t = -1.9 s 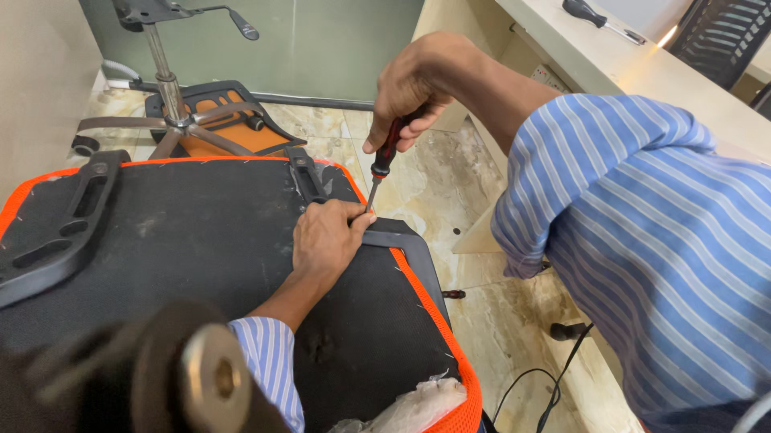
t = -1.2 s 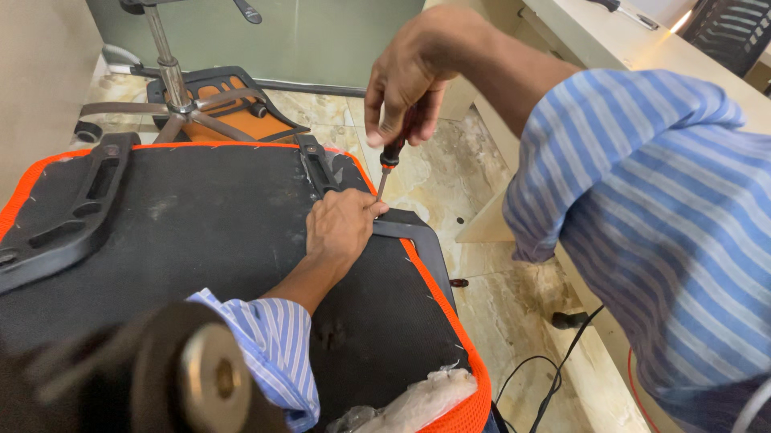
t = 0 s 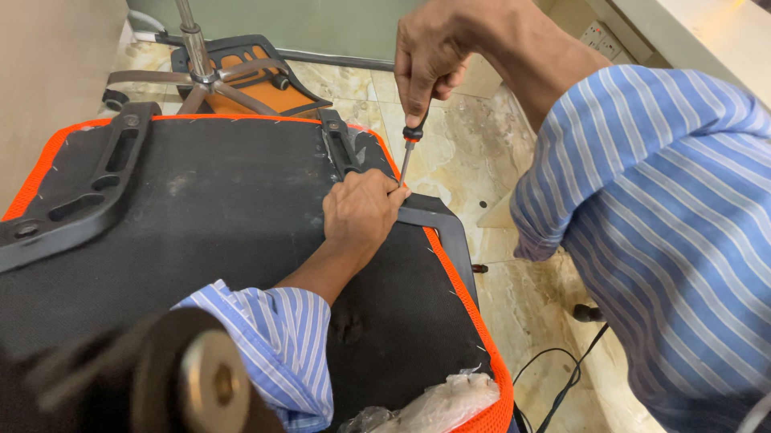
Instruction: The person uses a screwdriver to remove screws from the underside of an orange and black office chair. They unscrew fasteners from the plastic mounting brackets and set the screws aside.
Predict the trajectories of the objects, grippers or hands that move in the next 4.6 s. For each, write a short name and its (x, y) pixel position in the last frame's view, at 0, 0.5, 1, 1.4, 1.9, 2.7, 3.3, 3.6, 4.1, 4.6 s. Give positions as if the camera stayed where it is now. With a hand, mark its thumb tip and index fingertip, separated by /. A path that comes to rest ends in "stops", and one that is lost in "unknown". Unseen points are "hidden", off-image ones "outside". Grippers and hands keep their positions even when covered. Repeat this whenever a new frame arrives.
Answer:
red and black screwdriver: (414, 124) (409, 120) (401, 119) (411, 123) (409, 115) (415, 79) (383, 79) (392, 77) (417, 57) (407, 153)
left hand: (411, 188)/(396, 191) (408, 194)/(393, 193) (402, 191)/(386, 200) (407, 188)/(389, 196) (407, 188)/(388, 192) (397, 185)/(386, 185) (389, 192)/(378, 199) (386, 190)/(377, 188) (391, 181)/(380, 190) (408, 189)/(389, 189)
right hand: (416, 121)/(416, 114) (427, 138)/(411, 120) (424, 135)/(382, 104) outside/(416, 40) (404, 2)/(406, 53) (405, 27)/(405, 43) (356, 36)/(377, 31) (368, 29)/(387, 40) (405, 26)/(416, 33) (437, 5)/(416, 37)

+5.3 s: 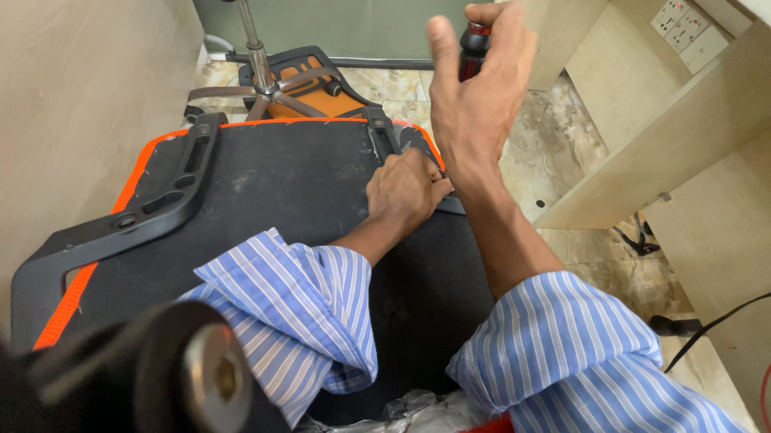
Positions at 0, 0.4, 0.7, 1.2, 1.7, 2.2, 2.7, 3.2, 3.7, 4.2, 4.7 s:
red and black screwdriver: (470, 70) (456, 76) (461, 85) (486, 95) (496, 90) (464, 78) (509, 93) (460, 76) (470, 81) (475, 87) (487, 85)
right hand: (437, 20)/(474, 8) (432, 53)/(452, 9) (423, 55)/(467, 17) (458, 68)/(517, 14) (463, 67)/(527, 17) (446, 74)/(480, 13) (495, 80)/(551, 32) (444, 80)/(473, 13) (454, 77)/(491, 11) (463, 84)/(503, 10) (454, 64)/(522, 9)

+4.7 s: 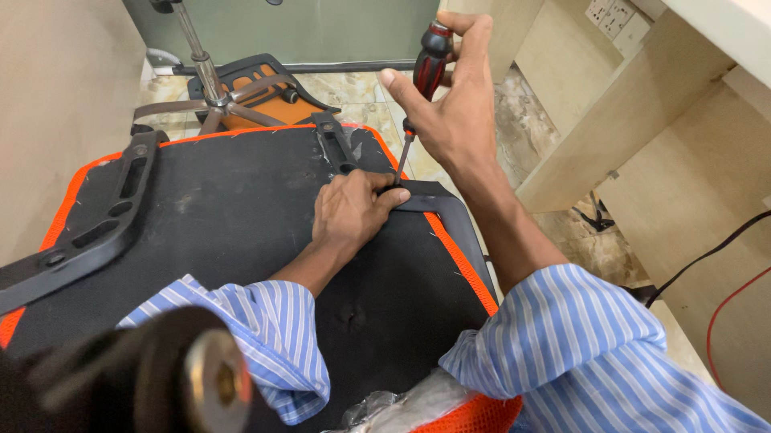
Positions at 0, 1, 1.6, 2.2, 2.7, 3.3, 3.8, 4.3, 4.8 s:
red and black screwdriver: (423, 91) (408, 94) (365, 101) (300, 148) (301, 165) (320, 138) (335, 132) (336, 131) (255, 12)
orange and black chair seat: (255, 247) (255, 247) (255, 247) (255, 247) (255, 247) (233, 263) (242, 258) (242, 261) (236, 241)
handful of dark screws: hidden hidden (194, 122) (138, 150) (86, 176) hidden hidden hidden hidden
metal bracket screw: (396, 184) (345, 147) stops
left hand: (406, 194)/(394, 182) (385, 184)/(383, 177) (143, 99)/(186, 65) (100, 143)/(141, 141) (25, 126)/(52, 128) (132, 159)/(59, 188) (125, 188)/(62, 195) (104, 198)/(28, 195) (80, 177)/(8, 198)
right hand: (388, 72)/(445, 14) (396, 111)/(443, 10) (345, 110)/(400, 43) (278, 151)/(333, 109) (282, 162)/(340, 132) (303, 140)/(348, 111) (329, 143)/(353, 128) (343, 148)/(363, 120) (239, 17)/outside

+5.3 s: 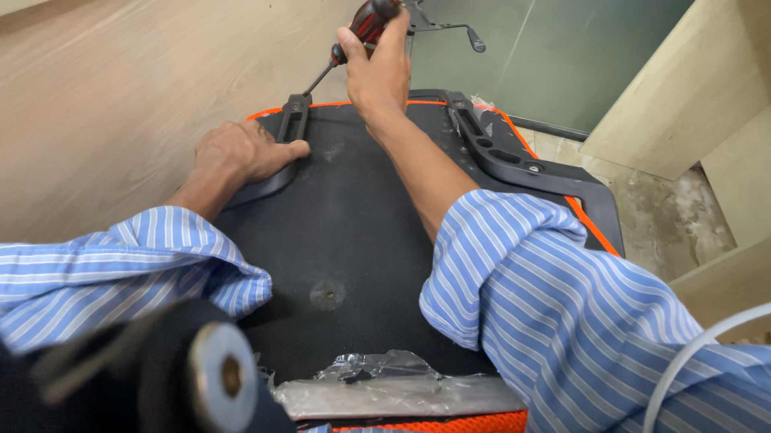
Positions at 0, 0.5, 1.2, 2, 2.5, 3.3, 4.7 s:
red and black screwdriver: (354, 38) (339, 50) (312, 34) (327, 50) (312, 55) (307, 51) (323, 50)
left hand: (308, 147)/(262, 154) (311, 146)/(267, 162) (294, 102)/(293, 94) (310, 125)/(305, 124) (313, 150)/(301, 127) (317, 151)/(306, 125) (321, 151)/(304, 129)
right hand: (343, 32)/(387, 1) (332, 45)/(366, 25) (301, 34)/(335, 19) (314, 58)/(355, 15) (300, 62)/outside (291, 64)/(316, 53) (301, 39)/(329, 51)

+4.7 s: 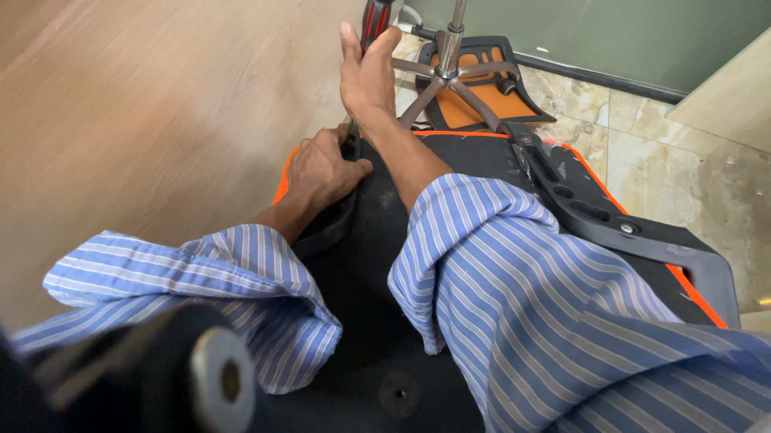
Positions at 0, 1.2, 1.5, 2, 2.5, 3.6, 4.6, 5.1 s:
red and black screwdriver: (371, 38) (375, 44) (347, 43) (350, 54) (361, 55) (349, 41) (348, 44) (338, 40)
left hand: (366, 170)/(345, 138) (363, 171)/(348, 147) (363, 172)/(345, 144) (361, 173)/(346, 154) (367, 173)/(350, 150) (367, 174)/(348, 149) stops
right hand: (345, 27)/(377, 37) (347, 23)/(373, 39) (326, 49)/(362, 49) (326, 71)/(348, 79) (336, 69)/(352, 82) (322, 20)/(339, 25) (325, 57)/(342, 49) (321, 59)/(355, 21)

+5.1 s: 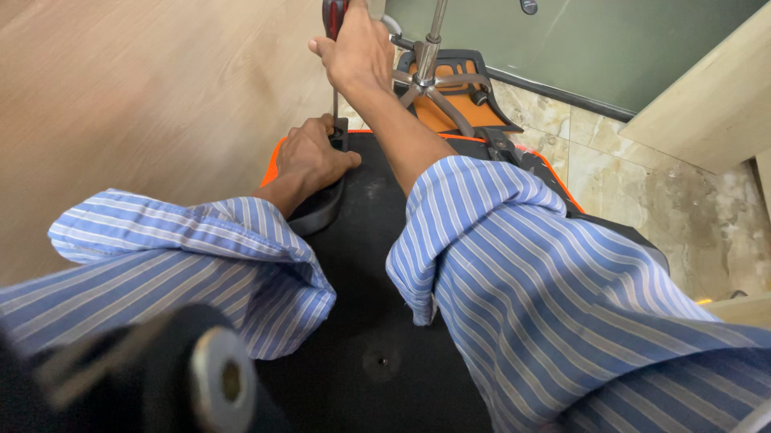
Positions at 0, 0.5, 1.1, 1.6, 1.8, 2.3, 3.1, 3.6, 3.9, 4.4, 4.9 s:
red and black screwdriver: (335, 30) (347, 39) (337, 51) (335, 34) (338, 38) (330, 30) (349, 34) (344, 31) stops
right hand: (316, 46)/(353, 14) (334, 43)/(356, 37) (324, 43)/(342, 49) (322, 40)/(342, 29) (327, 50)/(338, 31) (303, 15)/(338, 18) (331, 31)/(344, 40) (328, 44)/(356, 31) (333, 34)/(355, 20) (327, 29)/(357, 28) (340, 29)/(347, 16)

